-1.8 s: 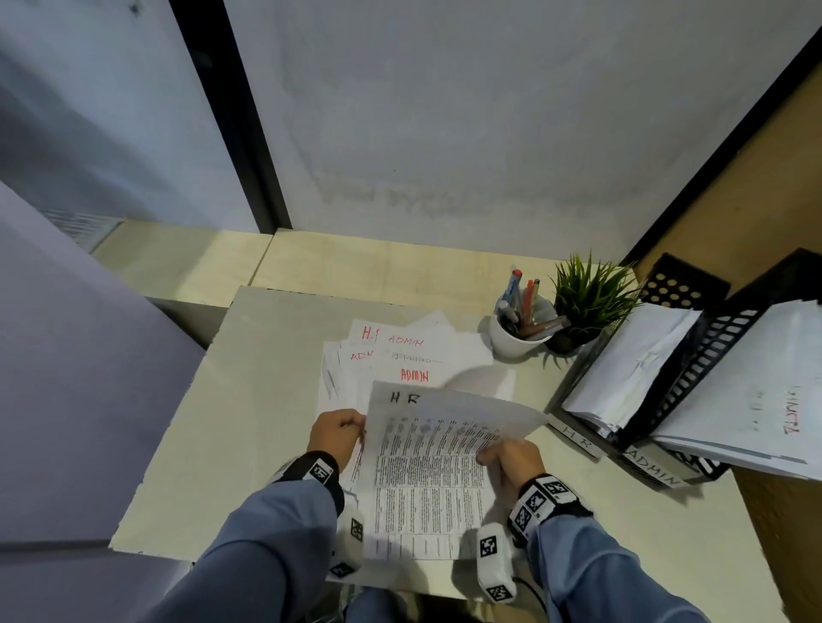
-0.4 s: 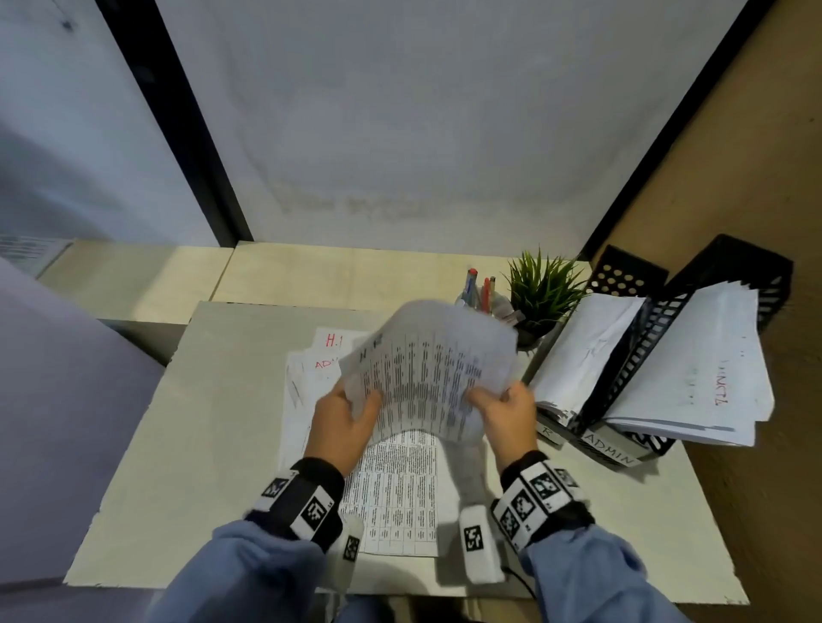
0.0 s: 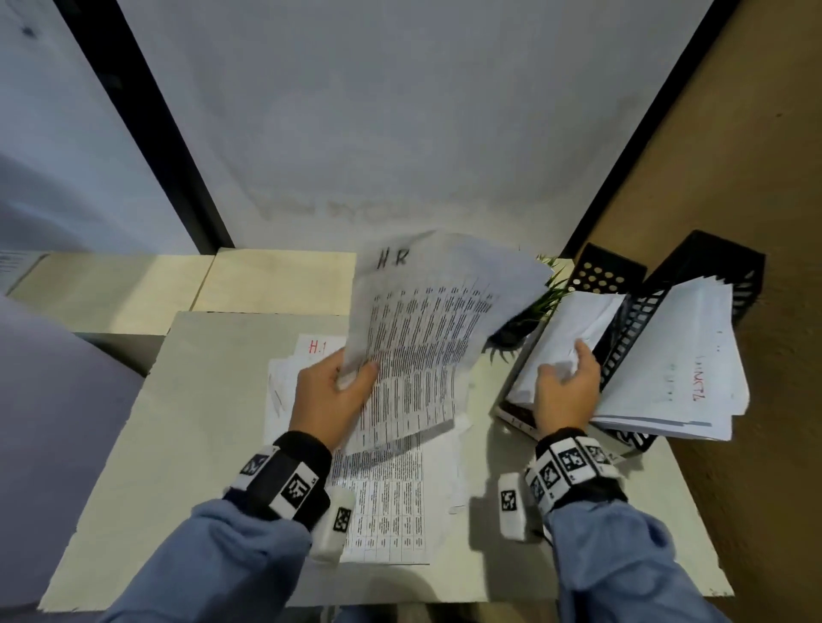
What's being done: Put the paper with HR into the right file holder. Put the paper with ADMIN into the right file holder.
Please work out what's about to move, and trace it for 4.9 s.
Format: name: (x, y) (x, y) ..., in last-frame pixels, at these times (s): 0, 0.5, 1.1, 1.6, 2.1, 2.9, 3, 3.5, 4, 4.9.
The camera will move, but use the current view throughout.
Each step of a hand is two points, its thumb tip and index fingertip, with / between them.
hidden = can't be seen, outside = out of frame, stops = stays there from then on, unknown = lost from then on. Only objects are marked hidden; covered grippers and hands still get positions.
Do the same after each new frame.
paper bunch marked HR in black: (417, 347) (515, 313) (590, 304) (566, 299) (564, 318) (568, 349) stops
paper bunch marked ADMIN in red: (392, 504) (392, 504) (392, 504) (392, 504) (392, 504) (384, 477) (384, 484) (393, 494) (396, 483) (389, 498)
left hand: (376, 361)/(381, 359) (473, 283)/(468, 309) (572, 291)/(565, 303) (553, 320)/(556, 317) (546, 322)/(540, 309) (337, 439)/(309, 430) (339, 448)/(309, 439) (304, 454)/(330, 444) (324, 440)/(329, 445) (307, 437)/(309, 430)
right hand: (546, 363)/(575, 342) (532, 374)/(553, 380) (600, 325)/(598, 322) (562, 340)/(573, 319) (549, 352)/(565, 337) (440, 448)/(441, 449) (437, 452)/(437, 452) (463, 474)/(450, 466) (459, 468)/(455, 457) (448, 456)/(438, 450)

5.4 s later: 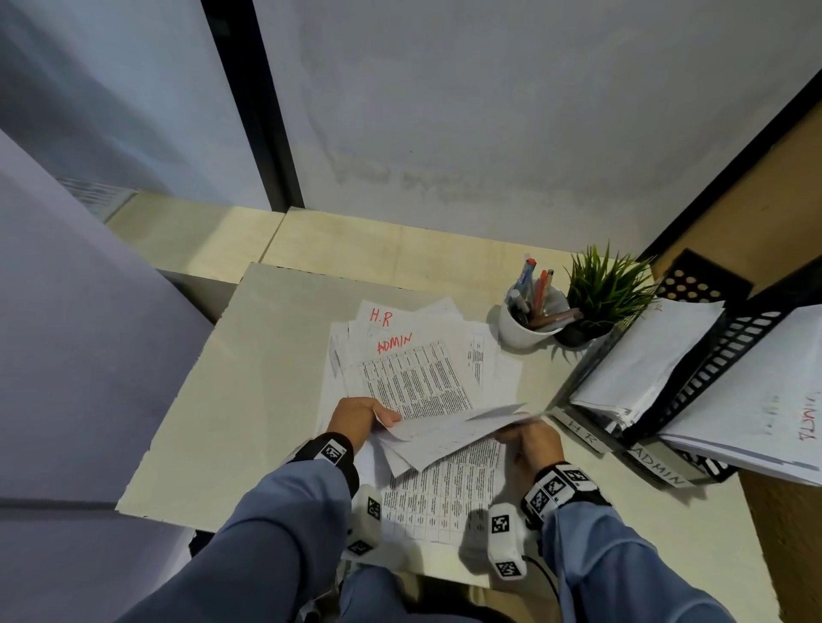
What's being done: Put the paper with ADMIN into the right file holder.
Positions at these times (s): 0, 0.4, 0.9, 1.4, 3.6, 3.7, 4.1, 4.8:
paper bunch marked ADMIN in red: (443, 462) (445, 465) (446, 458) (454, 453) outside outside outside outside
left hand: (371, 431)/(390, 426) (353, 403)/(345, 393) (364, 410)/(380, 410) (384, 390)/(397, 396) (776, 402)/(806, 368) (769, 400)/(789, 369) (761, 405)/(758, 391) (724, 410)/(722, 387)

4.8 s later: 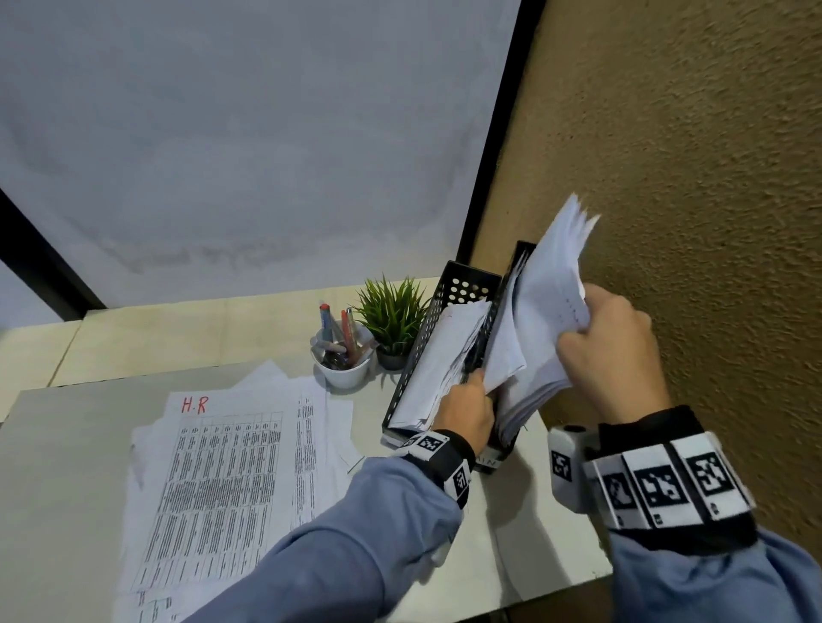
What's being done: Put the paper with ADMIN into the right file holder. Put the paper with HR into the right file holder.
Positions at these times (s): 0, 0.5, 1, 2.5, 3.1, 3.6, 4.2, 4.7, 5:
paper bunch marked ADMIN in red: (533, 321) (517, 328) (520, 327) (545, 351) stops
paper bunch marked HR in red: (218, 488) (218, 488) (218, 488) (230, 496) (265, 511) (257, 499) (260, 520) (250, 552) (254, 510)
left hand: (480, 393)/(481, 372) (498, 406)/(502, 370) (486, 395)/(480, 388) (161, 532)/(177, 529) (172, 494)/(185, 498) (172, 519)/(178, 523) (179, 487)/(169, 484) (167, 532)/(180, 521) (171, 466)/(200, 473)
right hand: (580, 333)/(559, 314) (510, 360)/(523, 351) (525, 359)/(534, 342) (272, 495)/(306, 480) (313, 502)/(319, 496) (313, 485)/(321, 474) (327, 500)/(319, 494) (328, 504)/(322, 498) (325, 475)/(326, 461)

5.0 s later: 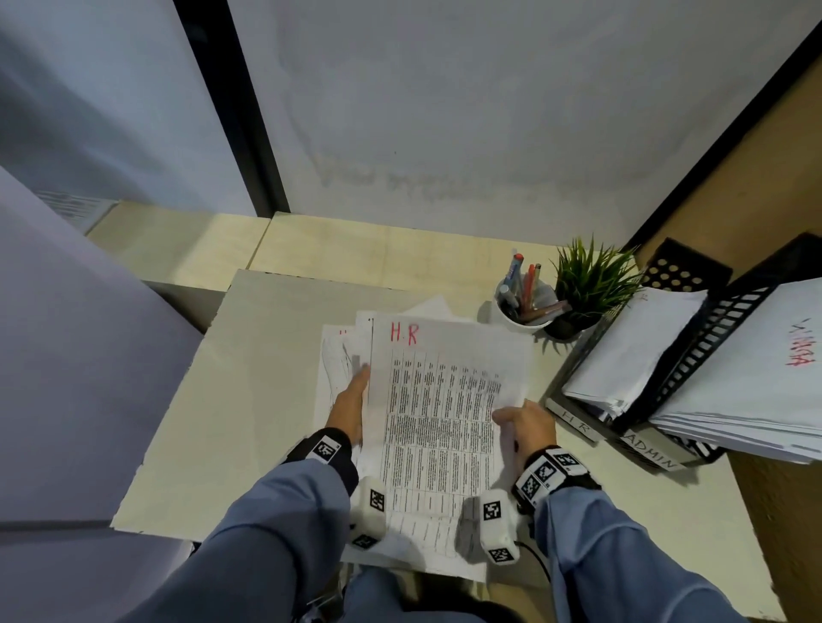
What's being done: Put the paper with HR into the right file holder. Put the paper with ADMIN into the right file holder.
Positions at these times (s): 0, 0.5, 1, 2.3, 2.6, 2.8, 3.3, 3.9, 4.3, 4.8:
paper bunch marked HR in red: (439, 430) (459, 336) (446, 348) (626, 310) (663, 299) (689, 292) (651, 300) (638, 344) stops
paper bunch marked ADMIN in red: (429, 458) (429, 458) (429, 458) (429, 458) (429, 458) (429, 458) (429, 458) (429, 458) (429, 458) (442, 418)
left hand: (375, 369)/(392, 382) (410, 340)/(404, 322) (410, 362)/(403, 350) (609, 263)/(607, 280) (671, 252)/(660, 266) (684, 276)/(674, 287) (670, 304)/(645, 327) (398, 388)/(384, 381) (386, 408)/(363, 398) (409, 419)/(415, 416)
right hand: (496, 419)/(497, 407) (510, 345)/(526, 323) (486, 367)/(491, 356) (624, 365)/(636, 357) (680, 341)/(700, 341) (695, 320)/(692, 315) (644, 339)/(656, 318) (530, 370)/(530, 353) (495, 425)/(504, 421) (495, 438)/(506, 415)

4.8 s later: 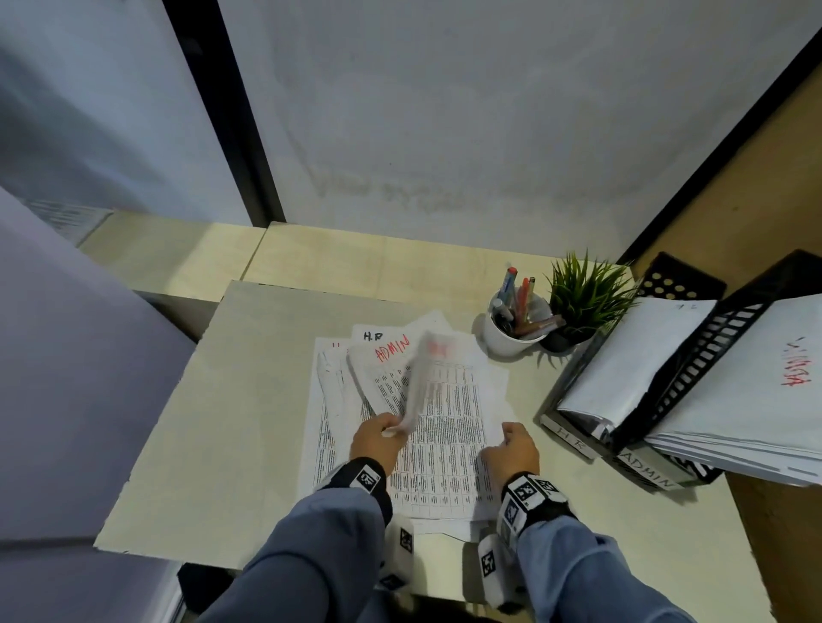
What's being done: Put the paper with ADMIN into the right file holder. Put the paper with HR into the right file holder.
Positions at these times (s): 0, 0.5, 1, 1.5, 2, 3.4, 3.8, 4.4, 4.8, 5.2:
paper bunch marked ADMIN in red: (437, 430) (434, 441) (437, 448) (439, 455) (451, 456) (613, 358) outside (783, 352) (739, 353) (756, 343)
left hand: (402, 435)/(407, 432) (393, 421)/(376, 432) (355, 421)/(373, 416) (368, 407)/(377, 426) (374, 440)/(387, 441) (593, 344)/(618, 367) (759, 388)/(805, 334) (744, 418)/(754, 377) (720, 426)/(712, 413) (577, 423)/(593, 424)
right hand: (489, 454)/(500, 430) (485, 443)/(499, 442) (514, 453)/(506, 446) (507, 433)/(502, 424) (501, 453)/(497, 436) (796, 375)/outside (782, 420)/(776, 424) outside (818, 419)/(817, 390) (756, 407)/(791, 349)

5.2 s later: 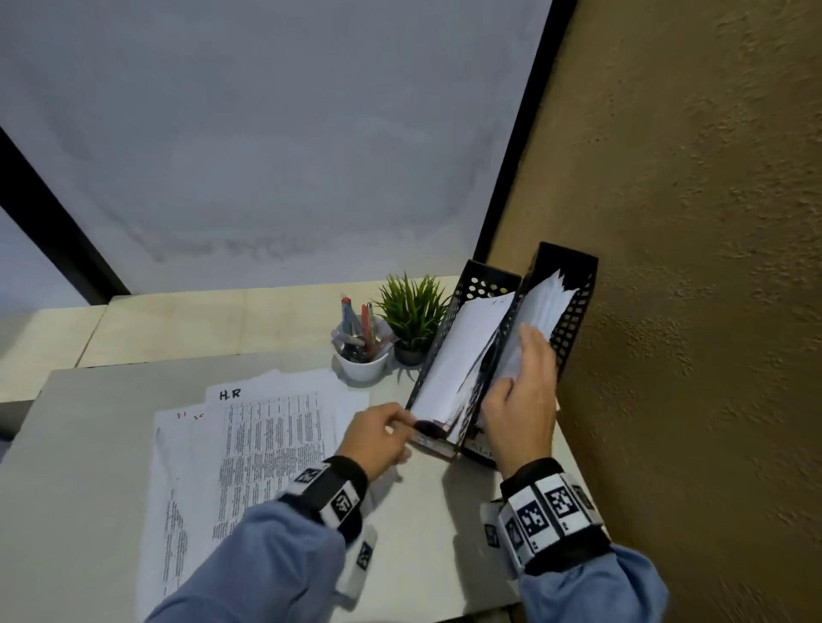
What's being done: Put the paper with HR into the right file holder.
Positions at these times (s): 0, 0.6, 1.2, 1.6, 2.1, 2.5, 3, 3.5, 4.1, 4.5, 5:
paper bunch marked ADMIN in red: (537, 321) (558, 359) stops
paper bunch marked HR in black: (270, 456) (270, 456) (269, 475) (276, 479) (307, 486) (306, 495) (292, 505) (280, 487) (268, 415) (302, 348) (387, 328)
left hand: (404, 428)/(417, 425) (228, 488)/(208, 482) (229, 498)/(225, 484) (229, 481)/(225, 480) (218, 481)/(213, 476) (241, 455)/(201, 447) (214, 468)/(222, 463) (205, 433)/(237, 439) (240, 446)/(247, 444) (284, 338)/(286, 346) (366, 302)/(369, 321)
right hand: (510, 376)/(521, 323) (349, 486)/(351, 487) (340, 454)/(357, 454) (342, 456)/(355, 451) (377, 468)/(370, 454) (372, 481)/(371, 451) (385, 478)/(373, 470) (350, 453)/(343, 443) (327, 436)/(320, 432) (442, 355)/(481, 339) (433, 383)/(456, 389)

